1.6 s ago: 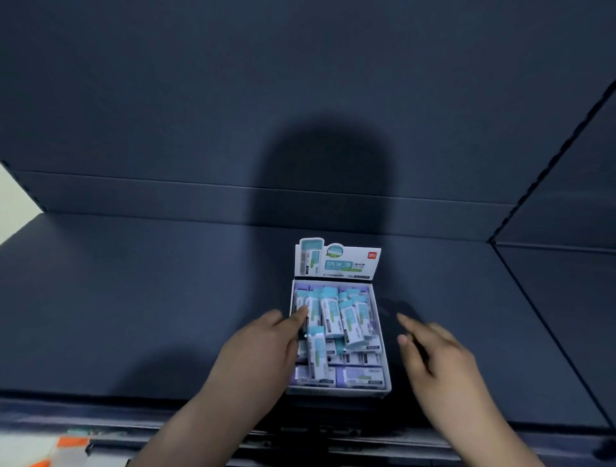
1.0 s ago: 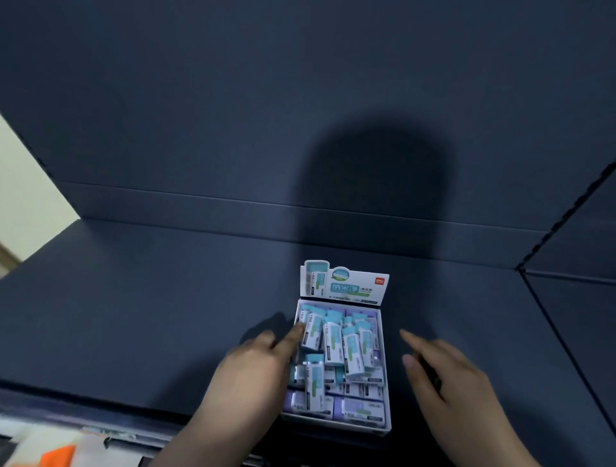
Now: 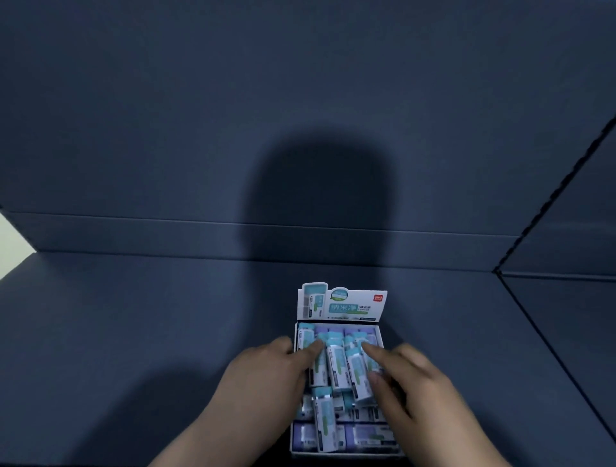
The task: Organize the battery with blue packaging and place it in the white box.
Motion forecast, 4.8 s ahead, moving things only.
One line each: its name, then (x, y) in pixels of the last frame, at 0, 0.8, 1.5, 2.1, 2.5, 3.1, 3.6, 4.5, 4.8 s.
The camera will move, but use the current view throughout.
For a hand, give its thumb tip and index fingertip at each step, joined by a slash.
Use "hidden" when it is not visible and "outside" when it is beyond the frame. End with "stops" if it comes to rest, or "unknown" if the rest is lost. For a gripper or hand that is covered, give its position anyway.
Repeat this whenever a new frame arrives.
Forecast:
blue-and-white battery pack: (319, 366) (319, 362) (327, 357) (327, 349) (325, 348) (321, 338) (319, 341) (315, 348) (311, 348)
blue-and-white battery pack: (338, 363) (338, 363) (339, 354) (339, 354) (339, 354) (337, 353) (326, 346) stops
blue-and-white battery pack: (359, 376) (356, 364) (352, 390) (361, 379) (351, 360) (371, 349) (333, 364) (344, 337) (354, 355)
blue-and-white battery pack: (305, 338) (303, 352) (308, 389) (305, 393) stops
blue-and-white battery pack: (372, 358) (372, 358) (372, 358) (372, 358) (372, 358) (357, 373) (373, 406) stops
left hand: (301, 369)/(327, 332) (318, 373)/(324, 321) (311, 363)/(324, 317) (306, 339)/(337, 310) (312, 349)/(335, 318) (311, 350)/(347, 319) (305, 335)/(325, 305) (288, 349)/(315, 310) (284, 348)/(308, 301)
right hand: (369, 380)/(360, 328) (331, 389)/(323, 330) (342, 414)/(333, 342) (350, 406)/(349, 337) (340, 382)/(345, 325) (360, 378)/(372, 331) (319, 395)/(326, 331) (335, 363)/(343, 309) (346, 379)/(353, 305)

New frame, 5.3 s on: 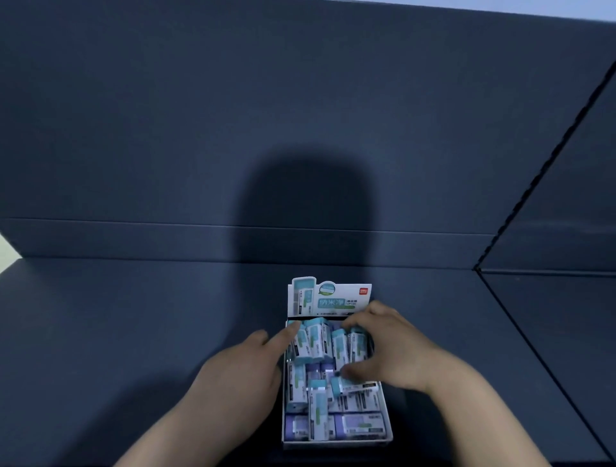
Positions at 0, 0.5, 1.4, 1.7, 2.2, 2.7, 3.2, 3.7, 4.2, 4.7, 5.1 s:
blue-and-white battery pack: (318, 339) (318, 339) (318, 339) (318, 339) (311, 338) (343, 316) (343, 333) (345, 339) stops
blue-and-white battery pack: (340, 349) (330, 381) stops
blue-and-white battery pack: (358, 345) (349, 381) (348, 392) (348, 392) (348, 392) (348, 392) (348, 392) (348, 392) (348, 392) (348, 392) (353, 400)
left hand: (278, 348)/(299, 298) (267, 351)/(288, 300) (266, 356)/(293, 306) (268, 355)/(293, 307) (270, 355)/(293, 310) (267, 355)/(294, 310) (274, 357)/(303, 316) (270, 359)/(299, 316) (265, 365)/(298, 319) (269, 362)/(297, 317) (289, 343)/(284, 317)
right hand: (336, 372)/(333, 321) (327, 415)/(323, 350) (330, 328)/(316, 312) (328, 328)/(319, 321) (303, 348)/(296, 313) (337, 328)/(336, 283) (340, 343)/(329, 296) (343, 346)/(332, 316) (338, 349)/(332, 319) (345, 342)/(340, 311) (341, 419)/(325, 342)

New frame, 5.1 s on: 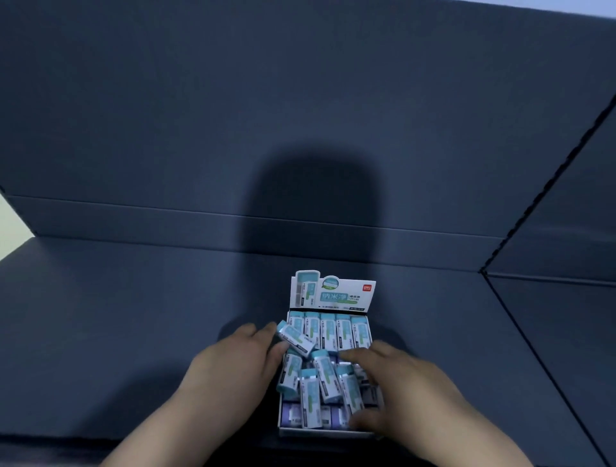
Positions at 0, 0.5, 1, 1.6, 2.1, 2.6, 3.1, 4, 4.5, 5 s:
blue-and-white battery pack: (295, 338) (295, 338) (295, 338) (297, 341) (305, 341) (311, 339) (313, 354) stops
blue-and-white battery pack: (326, 376) (326, 376) (326, 376) (338, 333) (339, 339) stops
blue-and-white battery pack: (311, 399) (311, 399) (311, 399) (311, 399) (312, 399) (309, 403) (322, 326) (326, 331) stops
blue-and-white battery pack: (290, 375) (290, 375) (290, 375) (290, 375) (290, 375) (290, 375) (290, 375) (313, 386) (309, 414) (311, 412)
blue-and-white battery pack: (350, 389) (351, 390) (353, 375) stops
left hand: (290, 331)/(287, 306) (284, 326)/(279, 304) (274, 340)/(274, 309) (298, 328)/(292, 311) (311, 338)/(285, 319) (315, 309)/(310, 312) (311, 358)/(303, 345) (299, 403)/(310, 340) (306, 399)/(298, 339) (305, 378)/(320, 359)
right hand: (337, 409)/(326, 332) (339, 404)/(332, 332) (326, 377)/(322, 313) (331, 346)/(334, 302) (306, 398)/(306, 355) (301, 394)/(319, 388) (322, 303)/(335, 319) (315, 382)/(300, 357) (320, 373)/(305, 351) (311, 362)/(307, 314)

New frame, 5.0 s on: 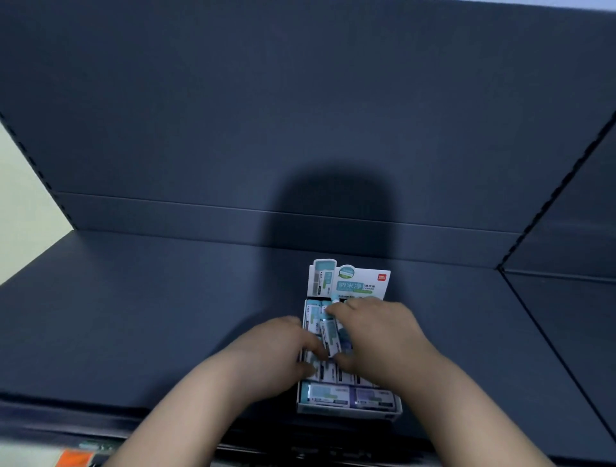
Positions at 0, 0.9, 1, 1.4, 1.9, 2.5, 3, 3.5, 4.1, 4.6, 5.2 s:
blue-and-white battery pack: (330, 337) (332, 316) (332, 317) hidden hidden hidden hidden hidden hidden hidden hidden
blue-and-white battery pack: (356, 310) (356, 310) (356, 310) (356, 310) (356, 310) (375, 319) (369, 312) (369, 312) (372, 318) (371, 323) (383, 363)
blue-and-white battery pack: (342, 313) (342, 313) (341, 314) (338, 317) (355, 318) (355, 318) (355, 320) (368, 341) (367, 361) stops
blue-and-white battery pack: (368, 358) (368, 358) (368, 358) (368, 358) (367, 358) (373, 392) stops
left hand: (322, 360)/(336, 344) (315, 342)/(342, 334) (311, 343)/(342, 336) (305, 335)/(332, 331) (355, 367)/(347, 313) (363, 374)/(356, 323) (353, 367)/(352, 322) (368, 382)/(376, 375) (338, 345)/(372, 337) (335, 350)/(380, 341) (324, 338)/(356, 311)
right hand: (327, 345)/(324, 301) (327, 330)/(327, 292) (321, 330)/(327, 295) (327, 333)/(331, 288) (361, 359)/(358, 335) (373, 314)/(362, 295) (355, 333)/(346, 291) (363, 363)/(363, 310) (371, 326)/(363, 290) (368, 335)/(362, 292) (378, 380)/(368, 326)

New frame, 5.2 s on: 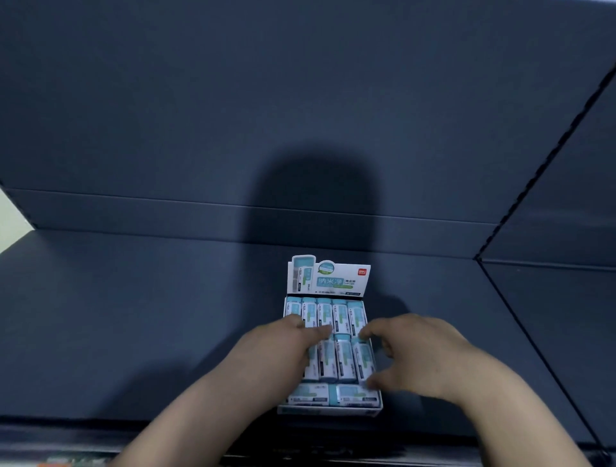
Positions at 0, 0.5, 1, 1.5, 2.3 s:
left hand: (304, 336)/(337, 307) (317, 360)/(313, 293) (308, 393)/(311, 314) (292, 402)/(279, 315) (303, 396)/(299, 321)
right hand: (358, 377)/(348, 322) (353, 364)/(344, 315) (344, 391)/(359, 350) (361, 424)/(362, 320) (343, 405)/(348, 325)

